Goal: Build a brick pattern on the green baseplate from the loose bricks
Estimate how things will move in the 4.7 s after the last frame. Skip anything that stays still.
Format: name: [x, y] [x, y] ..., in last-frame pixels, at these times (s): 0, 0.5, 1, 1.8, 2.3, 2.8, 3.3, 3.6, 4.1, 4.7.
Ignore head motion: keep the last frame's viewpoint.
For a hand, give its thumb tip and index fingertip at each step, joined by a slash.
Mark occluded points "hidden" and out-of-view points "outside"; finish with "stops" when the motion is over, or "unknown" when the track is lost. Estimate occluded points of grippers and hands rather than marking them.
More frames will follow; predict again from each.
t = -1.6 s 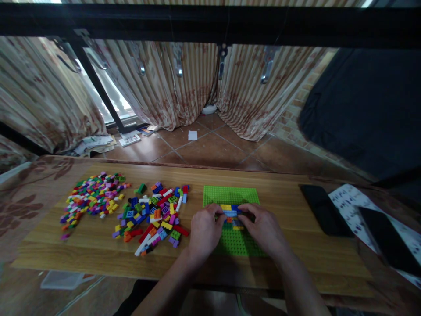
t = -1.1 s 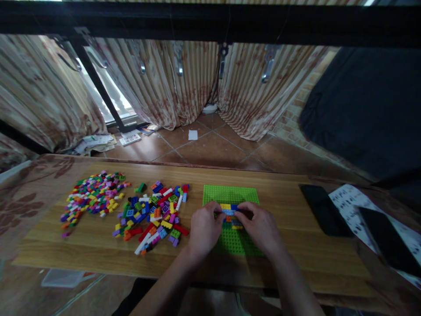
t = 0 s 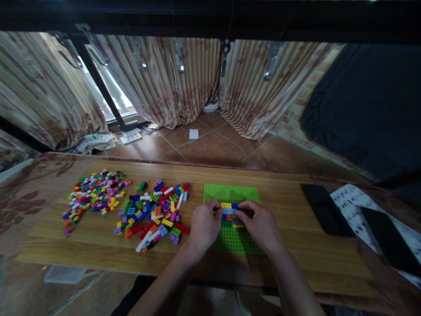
left hand: [220, 209]/[222, 212] [220, 209]/[223, 212] [220, 209]/[222, 212] [220, 208]/[222, 211] [217, 206]/[222, 208] [221, 214]/[225, 203] [223, 213]/[225, 203] [223, 214]/[225, 203] [185, 194]/[186, 189] [160, 203]/[164, 199]
right hand: [237, 210]/[237, 210] [237, 210]/[237, 210] [237, 210]/[236, 210] [236, 209]/[236, 208] [249, 205]/[245, 202] [239, 213]/[234, 205] [236, 211]/[235, 203] [235, 211]/[235, 205] [245, 204]/[244, 202] [244, 204]/[243, 203]

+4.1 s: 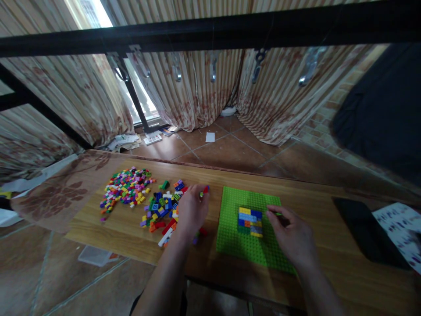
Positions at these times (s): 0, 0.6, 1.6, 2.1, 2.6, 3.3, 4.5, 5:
dark green brick: [164, 185] [164, 185] [164, 185] [164, 185] [167, 184] [258, 218] [261, 222] [260, 224]
long flat red brick: hidden hidden [205, 201] [209, 211] stops
left hand: [205, 195]/[207, 191] [181, 201]/[184, 199] [202, 203]/[203, 207] [183, 192]/[182, 194] [167, 184]/[166, 183] [260, 216]/[256, 214] [241, 216]/[238, 206] [241, 217]/[239, 207]
right hand: [269, 212]/[267, 210] [267, 212]/[265, 210] [267, 212]/[264, 211] [265, 213]/[263, 212] [269, 210]/[265, 209] [262, 222]/[261, 208] [262, 230]/[258, 215] [262, 219]/[261, 217]

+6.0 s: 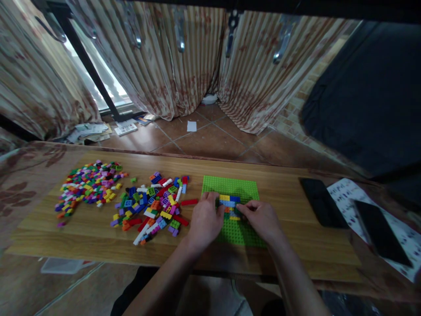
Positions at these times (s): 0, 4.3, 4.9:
small light blue brick: hidden [164, 214] [195, 202]
right hand: [237, 204]/[241, 214] [166, 219]/[166, 215] [192, 206]/[190, 197]

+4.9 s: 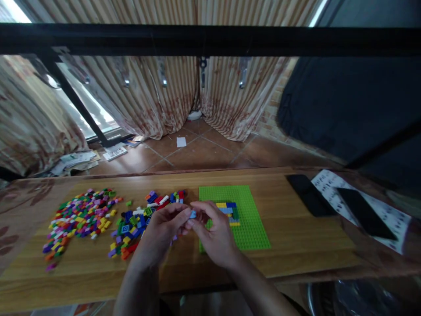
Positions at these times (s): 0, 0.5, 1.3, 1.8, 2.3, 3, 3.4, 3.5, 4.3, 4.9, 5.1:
small light blue brick: [193, 214] [208, 213] [225, 204] [188, 232] [183, 230] stops
left hand: [194, 211]/[192, 214] [208, 211]/[205, 208] [199, 203]/[201, 204] [154, 218]/[164, 208] [143, 217]/[150, 210] [151, 211]/[157, 207] [150, 213]/[163, 192] [152, 211]/[163, 192] [155, 210]/[161, 202] [133, 225]/[146, 210] [125, 228]/[137, 210]
right hand: [191, 220]/[188, 211] [206, 218]/[202, 212] [221, 208]/[220, 199] [189, 234]/[180, 227] [185, 233]/[176, 225] [187, 227]/[179, 226] [187, 224]/[180, 225] [188, 223]/[181, 223] [190, 221]/[182, 222] [187, 223]/[181, 224] [187, 224]/[181, 224]

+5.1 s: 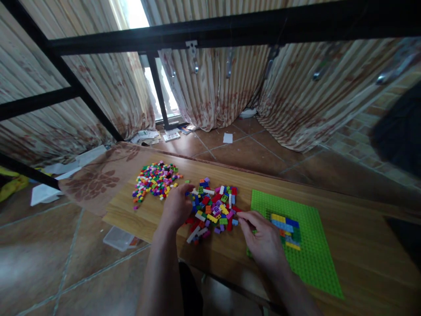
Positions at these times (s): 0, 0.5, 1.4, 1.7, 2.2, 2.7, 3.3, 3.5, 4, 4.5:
lime green brick: hidden hidden [254, 216] [275, 221] [279, 221] [260, 219] [227, 239] [226, 236] [231, 233] [231, 233]
left hand: [186, 199]/[195, 188] [186, 206]/[189, 193] [247, 221]/[249, 219] [264, 221]/[263, 220] [271, 220]/[268, 222] [259, 220]/[257, 228] [176, 207]/[180, 201] [175, 209]/[180, 203] [189, 226]/[193, 221] [199, 209]/[200, 209]
right hand: [241, 219]/[234, 217] [238, 223]/[233, 221] [245, 223]/[239, 210] [259, 224]/[253, 216] [265, 224]/[259, 215] [254, 223]/[254, 220] [230, 241]/[229, 239] [229, 238]/[228, 235] [230, 233]/[226, 232] [233, 231]/[228, 233]

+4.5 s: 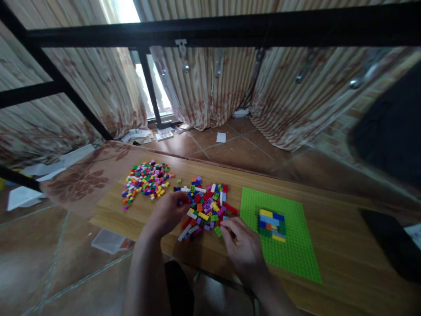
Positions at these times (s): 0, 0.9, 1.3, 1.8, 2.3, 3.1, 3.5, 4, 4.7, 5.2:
red brick: [180, 203] [262, 218] [272, 225] [271, 229] [265, 226] [264, 221] [264, 219] [309, 212] [293, 223] [290, 221]
narrow red brick: hidden hidden hidden hidden hidden hidden hidden hidden [224, 199] [262, 221]
left hand: [191, 207]/[193, 207] [261, 218]/[261, 209] [278, 226]/[270, 214] [272, 229]/[272, 219] [264, 227]/[270, 222] [202, 197]/[206, 195] [205, 200]/[205, 198] [201, 197]/[200, 197] [229, 201]/[229, 201] [255, 225]/[261, 224]
right hand: [224, 228]/[220, 230] [262, 222]/[261, 217] [271, 231]/[271, 218] [268, 231]/[264, 221] [264, 229]/[259, 217] [265, 224]/[261, 219] [265, 223]/[262, 218] [307, 216]/[306, 213] [297, 227]/[290, 222] [293, 226]/[287, 222]

